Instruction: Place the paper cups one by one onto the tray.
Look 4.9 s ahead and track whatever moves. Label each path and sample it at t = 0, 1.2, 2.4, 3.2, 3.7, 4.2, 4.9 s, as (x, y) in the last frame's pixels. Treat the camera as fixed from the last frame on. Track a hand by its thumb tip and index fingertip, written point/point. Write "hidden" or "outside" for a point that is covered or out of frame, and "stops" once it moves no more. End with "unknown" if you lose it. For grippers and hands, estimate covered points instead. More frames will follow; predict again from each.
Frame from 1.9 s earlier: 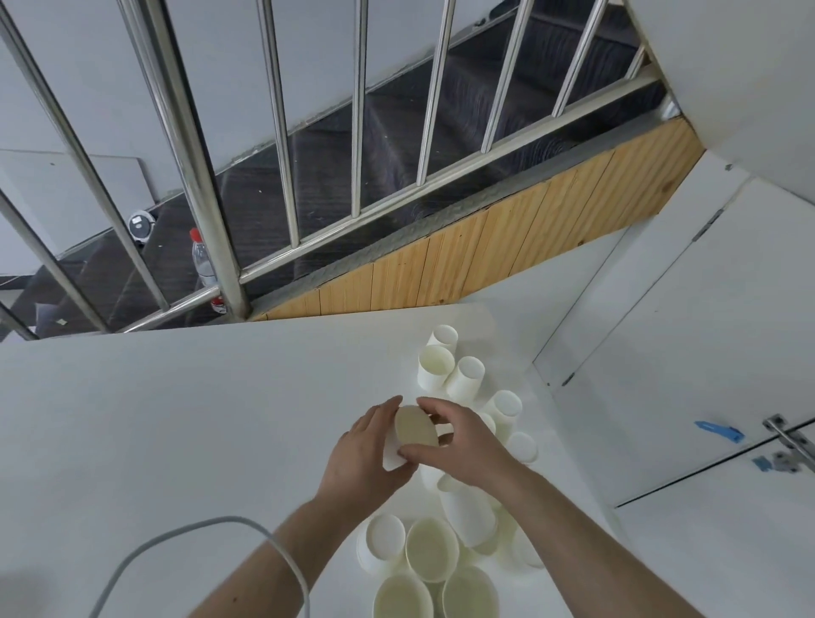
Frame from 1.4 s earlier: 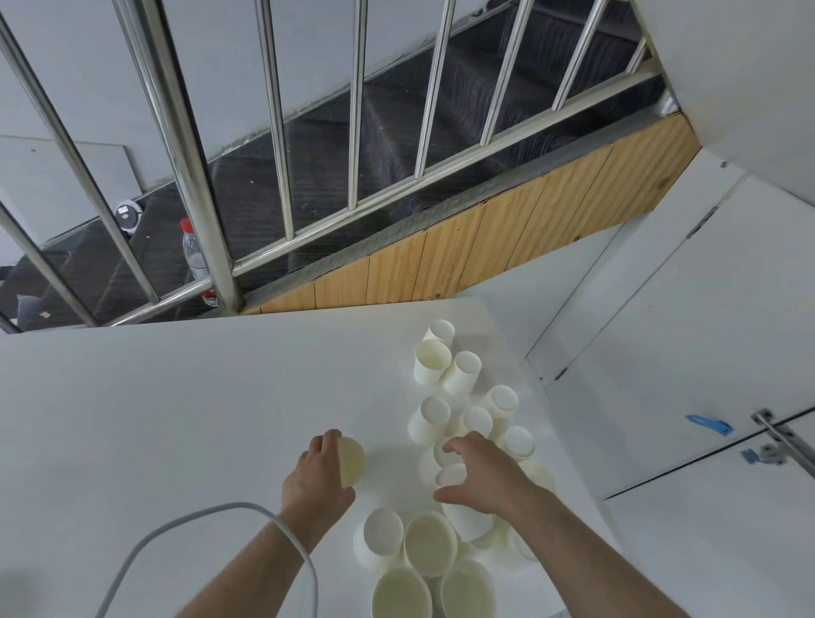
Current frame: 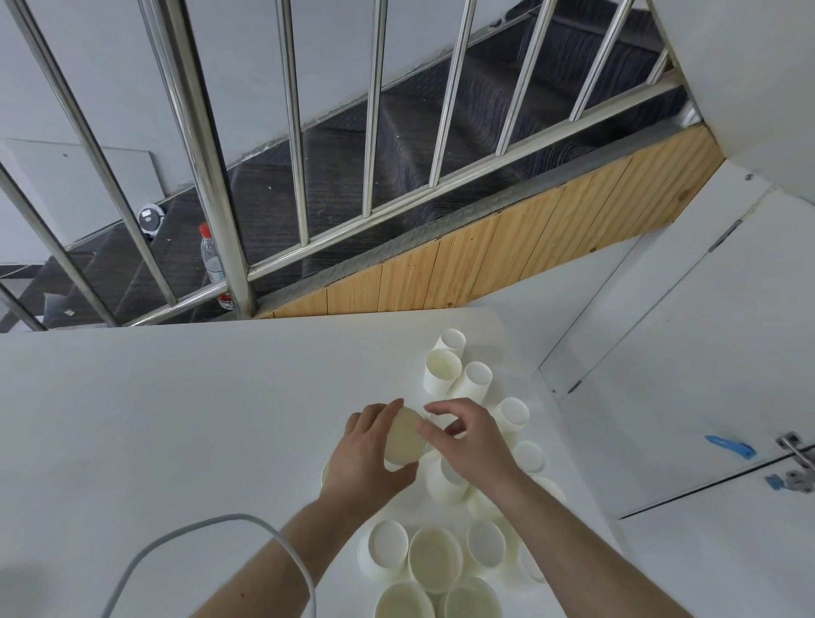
white paper cup: (326, 474) (332, 465) outside outside outside outside outside
white paper cup: (405, 437) (381, 462) outside outside outside outside outside
left hand: (416, 460)/(401, 397) (337, 480)/(338, 431) outside/(255, 559) outside outside outside outside
right hand: (417, 419)/(423, 406) (374, 492)/(372, 428) outside/(316, 545) outside outside outside outside

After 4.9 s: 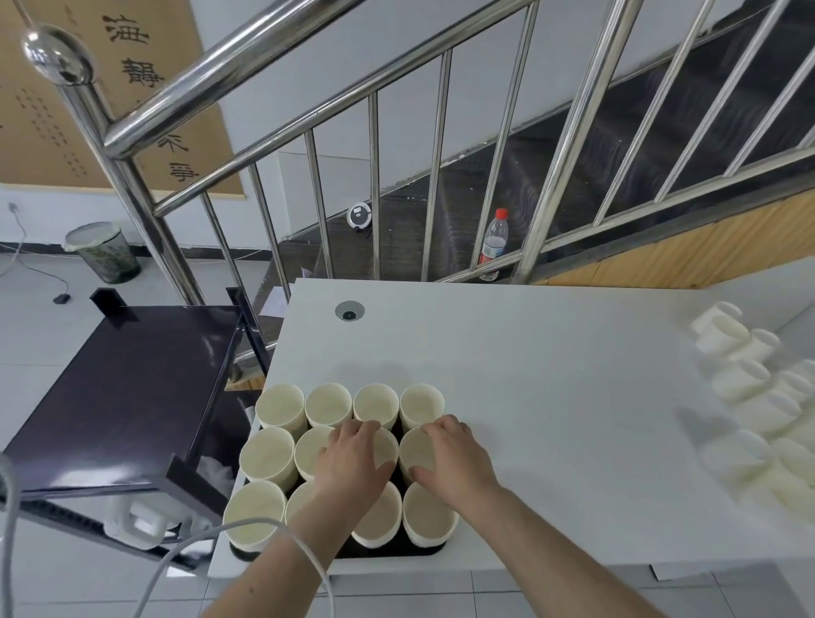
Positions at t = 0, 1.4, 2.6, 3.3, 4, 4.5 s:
white paper cup: (419, 454) (435, 460) stops
white paper cup: (746, 454) (746, 454) (739, 390) (695, 393) (700, 399) hidden
white paper cup: (778, 411) (778, 411) (778, 411) (764, 411) (743, 401) (726, 382)
left hand: (392, 454)/(377, 416) (769, 493)/(751, 446) (741, 410)/(705, 358) (712, 401)/(693, 359) (737, 406)/(700, 359) (759, 394)/(731, 349)
right hand: (412, 462)/(422, 427) (811, 492)/(802, 452) (746, 379)/(737, 357) (763, 397)/(761, 375) (762, 384)/(754, 368) (759, 354)/(758, 353)

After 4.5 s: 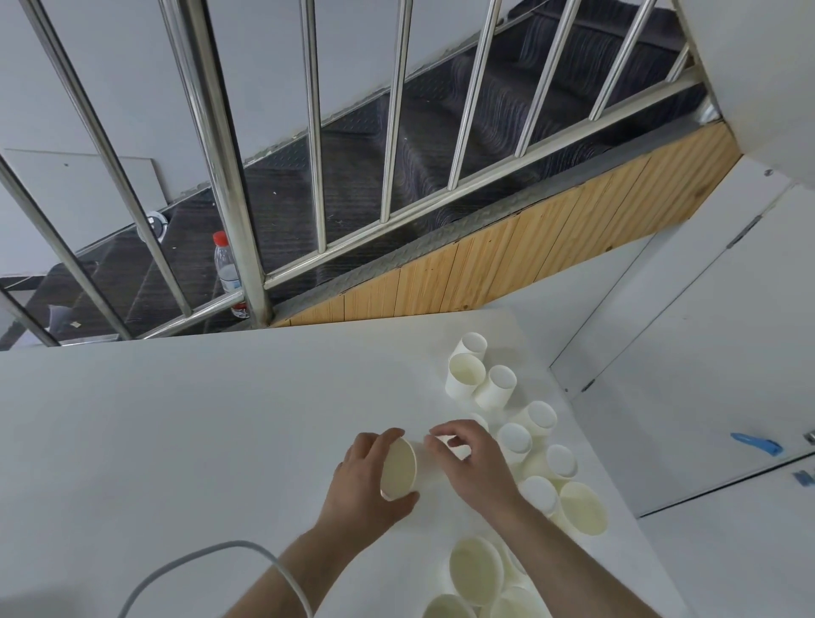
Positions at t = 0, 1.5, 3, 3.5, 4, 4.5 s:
white paper cup: hidden (368, 503) outside hidden hidden outside
white paper cup: (406, 468) (419, 501) outside outside outside outside
left hand: (420, 494)/(404, 428) (365, 519)/(378, 455) outside outside outside outside
right hand: (427, 435)/(430, 431) (418, 521)/(414, 457) outside outside outside outside

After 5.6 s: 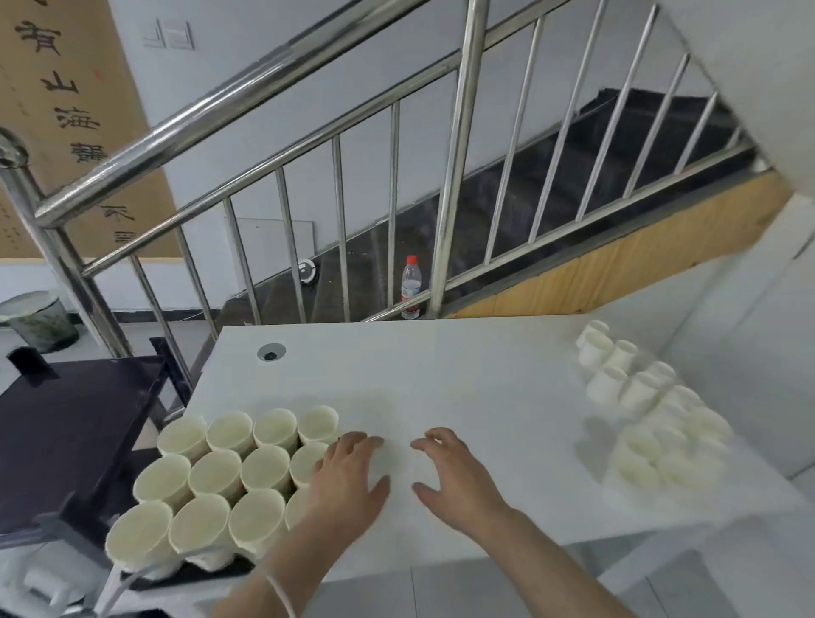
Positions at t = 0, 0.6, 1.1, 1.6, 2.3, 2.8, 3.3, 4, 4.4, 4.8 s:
white paper cup: (606, 386) (606, 386) (606, 386) (617, 389) (598, 380) (580, 396) (573, 410) stops
white paper cup: (639, 392) (639, 392) (639, 392) hidden hidden (646, 391) (628, 383) (608, 377) (609, 402) (604, 399)
left hand: (390, 468)/(384, 430) (605, 461)/(597, 426) (614, 399)/(606, 374) (605, 384)/(591, 361) (615, 379)/(583, 350) (596, 392)/(580, 361) (600, 407)/(572, 371) (618, 385)/(601, 357) (598, 409)/(579, 375) (583, 399)/(572, 368)
right hand: (412, 476)/(411, 434) (633, 483)/(627, 446) (648, 414)/(644, 389) (624, 387)/(619, 363) (614, 357)/(599, 354) (642, 380)/(638, 361) (634, 374)/(625, 361) (611, 367)/(607, 361) (624, 395)/(614, 390) (606, 408)/(592, 378)

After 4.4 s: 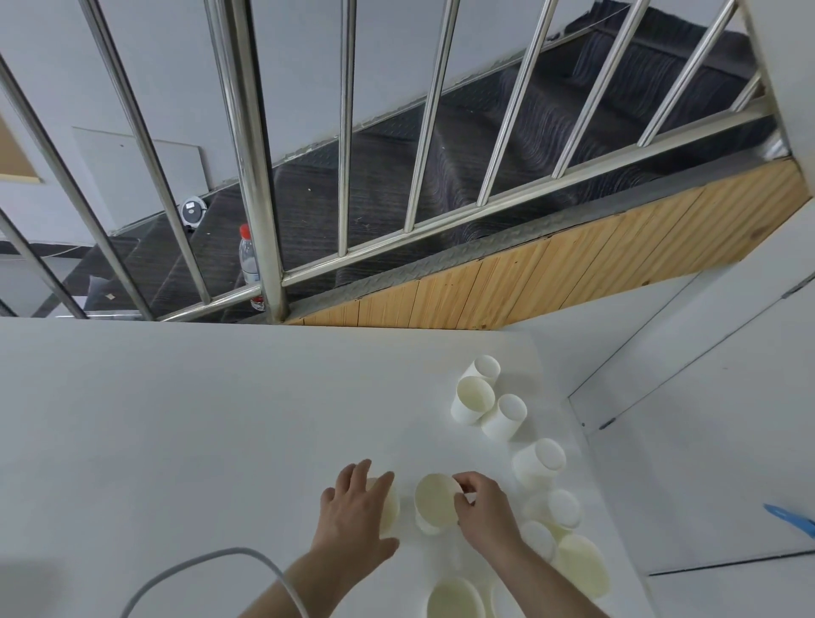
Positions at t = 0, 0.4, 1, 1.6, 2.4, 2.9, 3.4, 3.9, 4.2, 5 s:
white paper cup: (386, 506) (373, 506) (340, 506) outside outside outside outside outside outside outside
white paper cup: (437, 502) (424, 503) (406, 505) outside outside outside outside outside outside outside
left hand: (398, 532)/(393, 463) (371, 521)/(377, 457) (336, 528)/(346, 457) outside/(120, 614) outside outside outside outside outside outside
right hand: (459, 496)/(447, 485) (417, 526)/(417, 465) (392, 532)/(405, 464) outside/(230, 603) outside outside outside outside outside outside

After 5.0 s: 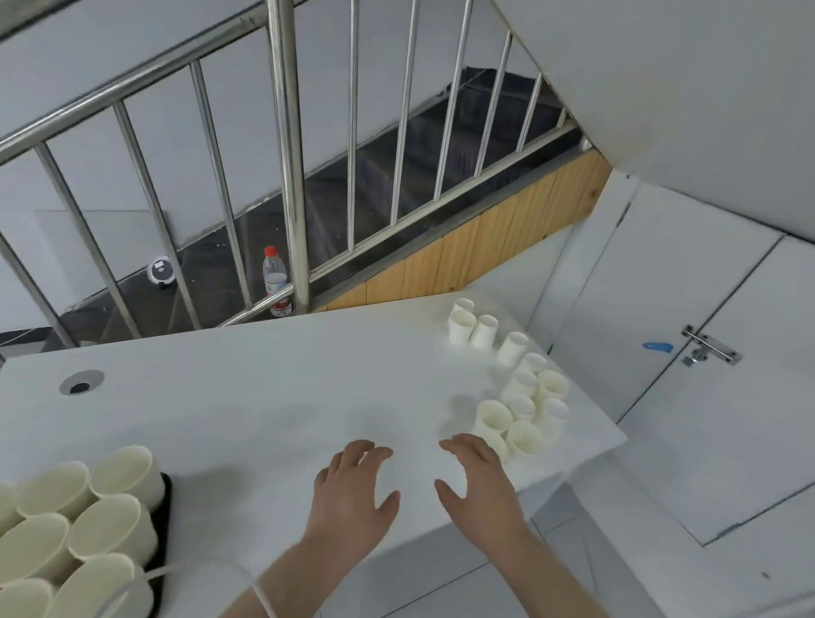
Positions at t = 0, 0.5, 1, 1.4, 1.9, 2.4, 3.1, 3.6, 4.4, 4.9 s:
white paper cup: (490, 446) (490, 446) (500, 446) (499, 445) (497, 405) (480, 399) (404, 442) (242, 450) (52, 479) (76, 483)
white paper cup: (525, 440) (525, 440) (527, 438) (524, 441) (533, 397) (523, 394) (457, 440) (307, 448) (108, 457) (114, 469)
left hand: (398, 481)/(393, 437) (489, 443)/(478, 406) (514, 456)/(498, 413) (505, 451)/(495, 410) (507, 412)/(494, 378) (487, 409)/(479, 374) (410, 459)/(403, 407) (242, 469)/(244, 412) (52, 489)/(41, 439) (84, 483)/(73, 440)
right hand: (437, 476)/(438, 436) (518, 446)/(517, 412) (524, 447)/(516, 409) (525, 449)/(513, 413) (529, 406)/(519, 374) (515, 404)/(514, 368) (449, 458)/(449, 409) (294, 467)/(300, 412) (94, 475)/(103, 420) (97, 481)/(118, 429)

